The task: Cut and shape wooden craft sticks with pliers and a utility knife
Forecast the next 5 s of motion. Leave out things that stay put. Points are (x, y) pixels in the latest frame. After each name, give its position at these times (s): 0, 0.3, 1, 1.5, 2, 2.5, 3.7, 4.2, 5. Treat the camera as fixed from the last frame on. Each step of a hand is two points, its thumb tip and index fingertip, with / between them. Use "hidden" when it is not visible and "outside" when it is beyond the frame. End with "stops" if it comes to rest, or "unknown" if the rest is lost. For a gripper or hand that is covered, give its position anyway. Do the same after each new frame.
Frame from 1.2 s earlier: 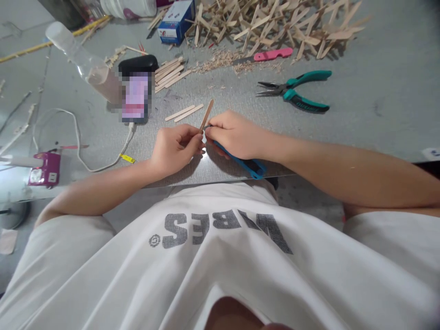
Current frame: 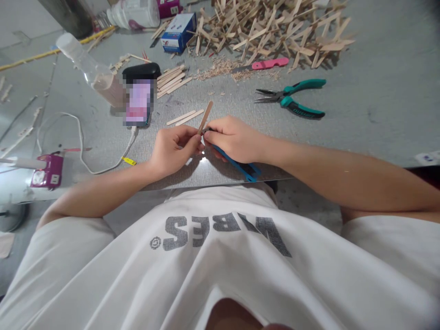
wooden craft stick: (205, 118) (205, 120) (212, 121) (206, 118) (206, 120) (206, 126) stops
blue utility knife: (232, 160) (232, 163) (243, 167) (258, 160) (236, 143) stops
left hand: (204, 138)/(202, 143) (200, 140)/(204, 144) (209, 143)/(204, 149) (207, 139)/(200, 143) (207, 135)/(200, 137) (173, 114)/(170, 94) (163, 111)/(147, 85) (161, 111)/(147, 85) (155, 98)/(151, 90)
right hand: (205, 137)/(209, 149) (204, 137)/(211, 150) (203, 138)/(221, 159) (201, 145)/(236, 158) (193, 117)/(213, 127) (195, 119)/(215, 125) (192, 120)/(216, 127) (191, 121)/(213, 127) (194, 117)/(216, 124)

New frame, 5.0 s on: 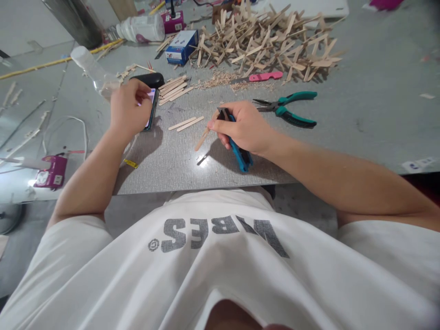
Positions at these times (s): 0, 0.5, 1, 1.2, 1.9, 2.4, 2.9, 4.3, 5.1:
wooden craft stick: (206, 133) (210, 118) (208, 110) (206, 111) (208, 116) (212, 115) (213, 122) stops
blue utility knife: (235, 147) (237, 144) (237, 154) (241, 158) (241, 164) (247, 165) (254, 162) (247, 158) (252, 165)
left hand: (158, 105)/(155, 97) (206, 141)/(202, 132) (211, 132)/(202, 126) (210, 132)/(202, 124) (208, 135)/(206, 128) (205, 138)/(211, 126) (206, 139)/(216, 124) (209, 141)/(217, 118) (211, 148)/(220, 116)
right hand: (195, 124)/(216, 131) (198, 116)/(214, 126) (207, 125)/(212, 135) (208, 126)/(209, 136) (210, 130)/(214, 139) (209, 128)/(212, 141) (211, 133)/(212, 142) (207, 133)/(215, 141) (210, 128)/(217, 143)

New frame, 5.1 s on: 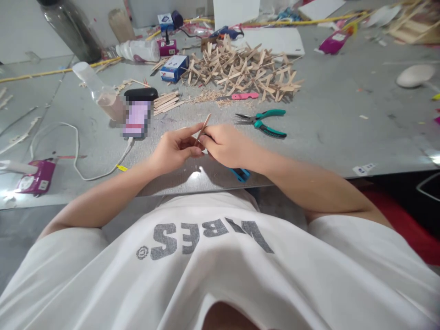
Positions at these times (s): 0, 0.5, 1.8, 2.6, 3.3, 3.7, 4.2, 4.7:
wooden craft stick: (203, 129) (202, 127) (203, 126) (203, 127) (196, 119) (202, 121) (203, 125) (203, 121)
blue utility knife: (235, 170) (234, 170) (233, 169) (233, 167) (230, 167) (228, 167) (225, 166) (228, 164)
left hand: (200, 154)/(208, 127) (202, 153)/(207, 128) (204, 151)/(206, 130) (205, 149)/(202, 126) (202, 139)/(192, 128) (199, 139)/(191, 137) (200, 139)/(193, 138) (203, 136)/(194, 139)

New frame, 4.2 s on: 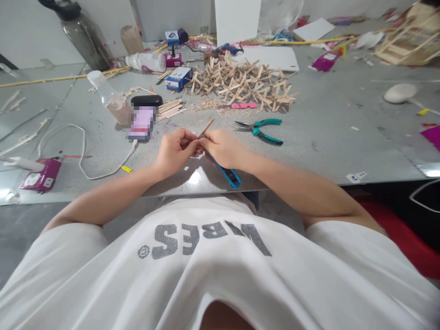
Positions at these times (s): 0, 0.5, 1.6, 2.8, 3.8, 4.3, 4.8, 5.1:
wooden craft stick: (205, 130) (205, 127) (201, 122) (207, 127) (199, 128) (198, 130) (192, 133) (192, 135)
blue utility knife: (224, 170) (227, 167) (227, 168) (231, 170) (225, 120) (221, 126) (217, 136) (210, 139)
left hand: (201, 143)/(195, 142) (204, 141)/(195, 143) (202, 138)/(193, 137) (203, 143)/(199, 143) (189, 129)/(186, 135) (194, 136)/(188, 137) (193, 124)/(184, 137) (189, 129)/(185, 140)
right hand: (197, 140)/(203, 152) (197, 137)/(205, 152) (198, 135)/(207, 148) (198, 138)/(208, 151) (211, 123)/(212, 119) (204, 132)/(212, 134) (201, 139)/(210, 139) (201, 141)/(199, 141)

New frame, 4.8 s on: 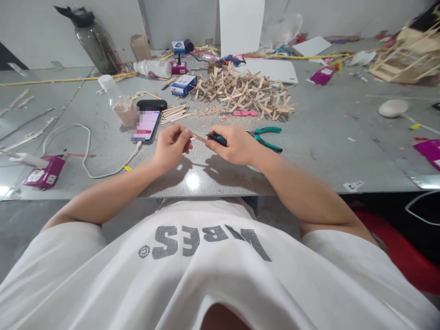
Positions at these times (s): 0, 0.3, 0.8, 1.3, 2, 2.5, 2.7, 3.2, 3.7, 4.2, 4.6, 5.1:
wooden craft stick: (197, 137) (195, 139) (195, 139) (191, 134) (193, 135) (195, 127) (195, 127) (200, 127) (200, 133) (203, 127) stops
blue utility knife: (220, 140) (213, 144) (212, 144) (212, 145) (221, 135) (210, 143) (210, 144) (212, 145) (211, 149) (214, 147) (216, 164) (215, 164)
left hand: (198, 128)/(188, 140) (193, 133)/(189, 143) (196, 131)/(189, 143) (206, 143)/(196, 147) (201, 136)/(196, 142) (200, 141)/(198, 144) (199, 142)/(200, 145) (202, 141)/(197, 146) (205, 149)/(197, 150) (207, 141)/(202, 145) (203, 139)/(204, 148) (207, 135)/(205, 147)
right hand: (205, 143)/(213, 144) (205, 145)/(202, 145) (201, 145)/(205, 150) (200, 146)/(203, 150) (208, 138)/(211, 137) (199, 145)/(200, 144) (199, 145)/(201, 145) (201, 145)/(200, 146) (199, 150)/(200, 154) (198, 142)/(205, 151) (199, 141)/(200, 146) (196, 139)/(201, 145)

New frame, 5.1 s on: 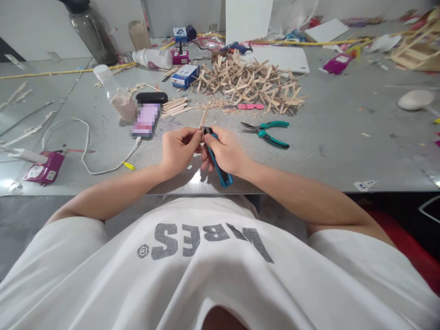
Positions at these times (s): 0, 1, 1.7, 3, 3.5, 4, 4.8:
wooden craft stick: (203, 120) (204, 120) (204, 123) (208, 123) (214, 143) (202, 136) (209, 136)
blue utility knife: (217, 160) (219, 160) (221, 163) (227, 138) (227, 146) (209, 147) (224, 144)
left hand: (209, 130)/(206, 143) (202, 134)/(204, 141) (202, 137)/(204, 143) (207, 132)/(201, 141) (212, 144)/(198, 155) (200, 132)/(191, 146) (201, 135)/(195, 145)
right hand: (197, 134)/(202, 140) (199, 135)/(203, 142) (201, 138)/(203, 145) (203, 129)/(214, 132) (205, 151)/(209, 156) (202, 155)/(195, 147) (266, 134)/(259, 127)

